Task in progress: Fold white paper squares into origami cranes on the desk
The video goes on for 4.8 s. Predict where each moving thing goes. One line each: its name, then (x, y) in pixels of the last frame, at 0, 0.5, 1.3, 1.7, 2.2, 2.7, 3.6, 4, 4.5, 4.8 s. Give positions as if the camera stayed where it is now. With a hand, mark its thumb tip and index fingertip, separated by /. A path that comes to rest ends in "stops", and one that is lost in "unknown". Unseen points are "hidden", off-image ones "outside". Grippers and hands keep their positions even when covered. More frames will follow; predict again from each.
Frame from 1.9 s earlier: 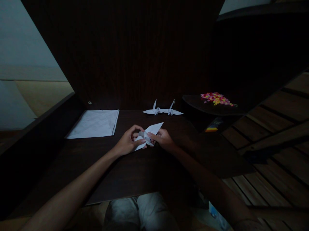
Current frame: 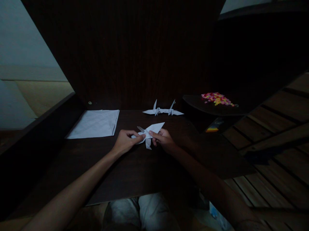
left hand: (146, 136)/(142, 140) (145, 134)/(141, 141) (145, 134)/(141, 141) (146, 137)/(142, 139) (146, 138)/(143, 140) (145, 142)/(144, 141) (145, 143)/(144, 141) (144, 141)/(139, 138) (143, 138)/(138, 129) (142, 135)/(137, 130)
right hand: (149, 132)/(151, 135) (149, 132)/(151, 136) (149, 133)/(150, 137) (149, 133)/(150, 136) (149, 132)/(151, 136) (151, 130)/(152, 133) (151, 131)/(153, 133) (151, 130)/(152, 132) (154, 125)/(156, 128) (154, 127)/(155, 128)

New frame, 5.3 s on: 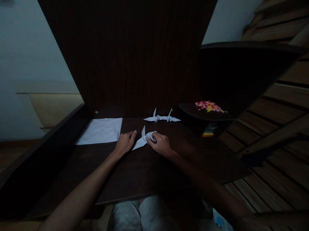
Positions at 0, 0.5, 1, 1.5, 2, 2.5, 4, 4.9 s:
white origami crane: (144, 139) (164, 129) (172, 124) stops
left hand: (137, 132)/(136, 140) (135, 132)/(133, 140) (136, 133)/(134, 141) (135, 132)/(133, 139) (124, 129)/(122, 129) (118, 130)/(114, 130) (120, 129)/(115, 130) (116, 127)/(115, 128)
right hand: (147, 138)/(151, 141) (167, 128)/(168, 132) (174, 122)/(175, 124) (170, 127)/(174, 128) (165, 136)/(170, 139) (168, 133)/(170, 135) (168, 131)/(172, 134) (155, 136)/(160, 143)

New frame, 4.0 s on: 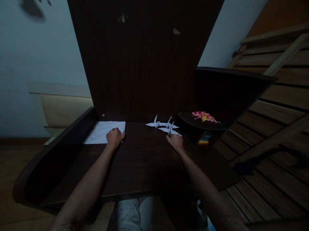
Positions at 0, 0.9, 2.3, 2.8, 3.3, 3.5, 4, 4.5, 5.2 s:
white paper square: (106, 132) (105, 129) (145, 142) (146, 140) (147, 137) (147, 137) (147, 137) (150, 142) (151, 147)
left hand: (124, 132)/(119, 132) (121, 130)/(120, 130) (131, 128)/(125, 122) (135, 132)/(134, 130) (140, 136)/(138, 131) (140, 136)/(138, 130) (140, 136)/(139, 133) (141, 137)/(147, 140) (146, 146)/(147, 141)
right hand: (168, 136)/(171, 139) (156, 140)/(159, 147) (154, 142)/(151, 137) (155, 139)/(153, 136) (155, 137)/(153, 134) (155, 137)/(153, 134) (156, 134)/(153, 133) (156, 133)/(152, 131) (163, 127)/(152, 129)

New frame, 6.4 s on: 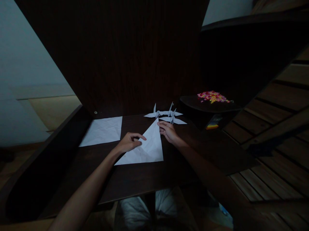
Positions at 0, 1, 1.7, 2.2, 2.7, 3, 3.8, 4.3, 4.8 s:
white paper square: (147, 146) (142, 132) (142, 135) (144, 137) (147, 135) (147, 137) (151, 148) (151, 149) (151, 151)
left hand: (142, 144)/(145, 141) (138, 130)/(132, 122) (136, 132)/(135, 130) (139, 134)/(138, 131) (143, 135)/(141, 130) (143, 136)/(142, 128) (148, 152)/(149, 147) stops
right hand: (157, 124)/(157, 125) (151, 132)/(150, 130) (157, 127)/(155, 125) (157, 125)/(157, 125) (149, 136)/(148, 131) (148, 137)/(146, 134) (149, 130)/(146, 134) (152, 127)/(146, 129) (154, 128)/(152, 131)

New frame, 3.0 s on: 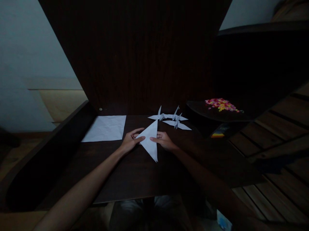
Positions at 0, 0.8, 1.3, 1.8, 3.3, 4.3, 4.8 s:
white paper square: (149, 139) (152, 152) (152, 152) (152, 155) (147, 138) (155, 143) (150, 139)
left hand: (146, 138)/(144, 130) (148, 156)/(151, 150) (148, 155)/(150, 150) (147, 157)/(150, 151) (145, 139)/(146, 135) (148, 143)/(150, 134) (148, 142)/(147, 133)
right hand: (150, 139)/(148, 136) (152, 133)/(148, 136) (155, 129)/(149, 131) (157, 130)/(155, 133) (150, 141)/(147, 138) (154, 138)/(152, 141) (153, 144)/(148, 137)

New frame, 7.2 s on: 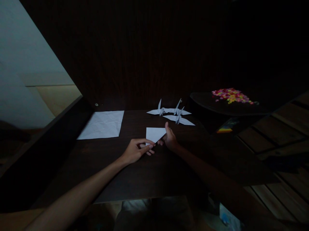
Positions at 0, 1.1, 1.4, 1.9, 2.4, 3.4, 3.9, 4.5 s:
white paper square: (154, 135) (152, 131) (150, 127) (154, 135) (150, 129) (145, 127) (146, 134) (147, 137)
left hand: (155, 147)/(155, 145) (151, 142)/(144, 137) (147, 138)/(143, 128) (149, 140)/(147, 126) (147, 138)/(144, 128) (141, 130)/(140, 128) (141, 130)/(142, 130) (143, 132)/(146, 131)
right hand: (165, 123)/(159, 138) (165, 122)/(159, 137) (162, 124)/(158, 138) (161, 126)/(154, 125) (156, 129)/(154, 129) (153, 135)/(154, 131) (156, 131)/(154, 135) (154, 135)/(153, 135)

